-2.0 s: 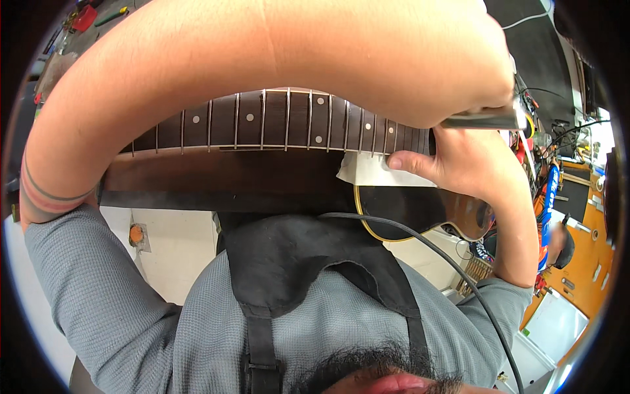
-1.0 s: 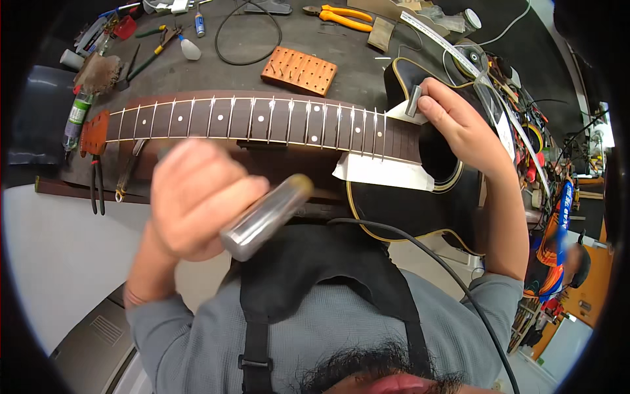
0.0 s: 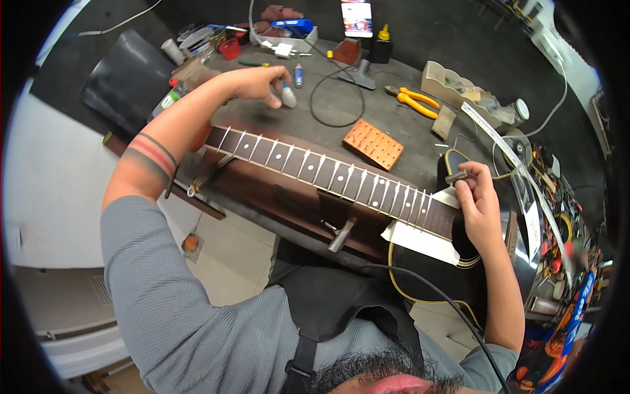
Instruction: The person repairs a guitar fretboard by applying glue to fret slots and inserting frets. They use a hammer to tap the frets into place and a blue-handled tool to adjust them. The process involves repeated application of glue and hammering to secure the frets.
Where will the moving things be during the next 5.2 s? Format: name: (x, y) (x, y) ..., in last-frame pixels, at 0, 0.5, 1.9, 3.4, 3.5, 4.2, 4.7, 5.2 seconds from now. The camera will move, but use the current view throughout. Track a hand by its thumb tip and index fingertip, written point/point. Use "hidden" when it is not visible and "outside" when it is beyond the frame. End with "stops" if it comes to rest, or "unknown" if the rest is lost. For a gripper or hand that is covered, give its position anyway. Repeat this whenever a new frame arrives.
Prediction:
white glue bottle with blue tip: (287, 96) (304, 70) (381, 221) (392, 227) (392, 228) (400, 227) (401, 228) (402, 235)
left hand: (275, 105)/(288, 82) (305, 82)/(309, 71) (386, 236)/(400, 202) (391, 246)/(404, 213) (391, 246)/(404, 214) (393, 244)/(407, 213) (392, 246)/(404, 216) (392, 253)/(403, 224)

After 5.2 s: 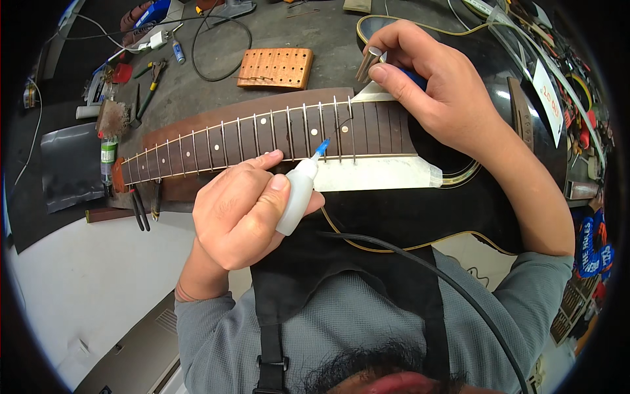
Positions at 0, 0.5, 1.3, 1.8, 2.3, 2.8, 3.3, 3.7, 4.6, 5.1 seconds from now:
steel fret hammer with black handle: hidden hidden hidden (274, 193) (274, 193) (272, 194) (220, 232) (349, 78) (343, 55) (353, 54)
white glue bottle with blue tip: (298, 194) (288, 186) (266, 219) (147, 229) (167, 187) (163, 191) stops
blue-handled tool with metal cylinder head: (372, 64) (371, 64) (368, 69) (361, 93) (369, 96) (367, 97) (362, 97) (357, 103) (356, 98) (360, 97)
left hand: (325, 205)/(295, 176) (317, 196)/(279, 167) (304, 221)/(256, 193) (150, 218)/(145, 208) (176, 180)/(168, 182) (250, 196)/(255, 178) (231, 220)/(227, 211) (294, 88)/(314, 66) (289, 78)/(299, 63) (288, 75)/(302, 62)
right hand: (380, 71)/(378, 48) (377, 75)/(381, 54) (376, 80)/(378, 63) (372, 102)/(377, 85) (379, 109)/(394, 98) (380, 110)/(397, 103) (375, 109)/(389, 99) (375, 109)/(370, 92) (374, 105)/(371, 86) (374, 103)/(367, 83)

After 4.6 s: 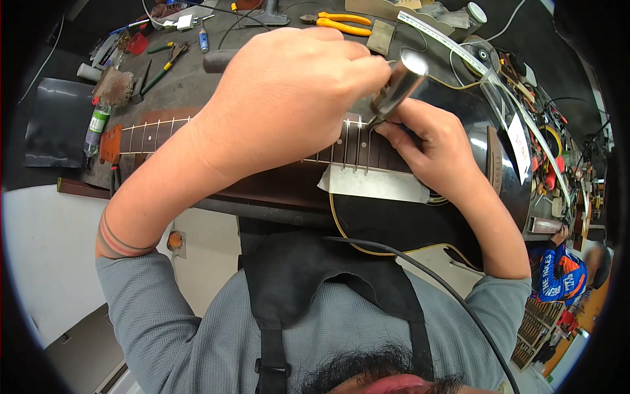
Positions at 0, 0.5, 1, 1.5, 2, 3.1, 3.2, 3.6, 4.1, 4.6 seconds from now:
steel fret hammer with black handle: (396, 87) (399, 88) (385, 77) (255, 207) (281, 189) stops
blue-handled tool with metal cylinder head: (373, 122) (376, 122) (375, 124) (379, 118) (376, 119) (382, 115) stops
left hand: (339, 91)/(354, 82) (336, 89)/(353, 82) (304, 106)/(342, 79) (252, 205)/(250, 190) (263, 199)/(273, 183) (256, 192)/(264, 178) stops
right hand: (386, 131)/(387, 115) (385, 129)/(384, 112) (386, 127)/(397, 120) (384, 128)/(397, 124) (382, 130)/(398, 127) (385, 125)/(401, 121) stops

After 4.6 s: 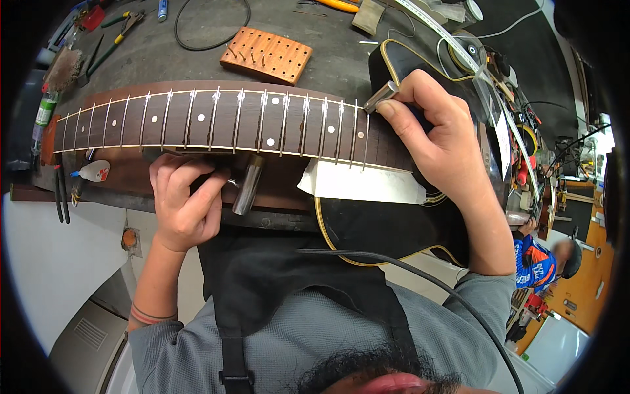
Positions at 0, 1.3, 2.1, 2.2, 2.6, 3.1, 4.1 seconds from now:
white glue bottle with blue tip: (93, 171) (93, 171) (93, 171) (93, 171) (94, 162) (63, 176) (272, 187)
blue-handled tool with metal cylinder head: (381, 97) (435, 144) (439, 184) (436, 192) (264, 245) (189, 231) hidden
left hand: (212, 190)/(223, 172) (204, 203)/(220, 189) (179, 208)/(170, 225) (136, 212)/(112, 240) (105, 161)/(70, 163) (71, 175)/(68, 147) (287, 193)/(266, 173)
right hand: (384, 107)/(403, 107) (432, 145)/(433, 138) (434, 187)/(435, 175) (431, 193)/(432, 181) (268, 262)/(263, 240) (208, 239)/(198, 226) (207, 236)/(193, 224)

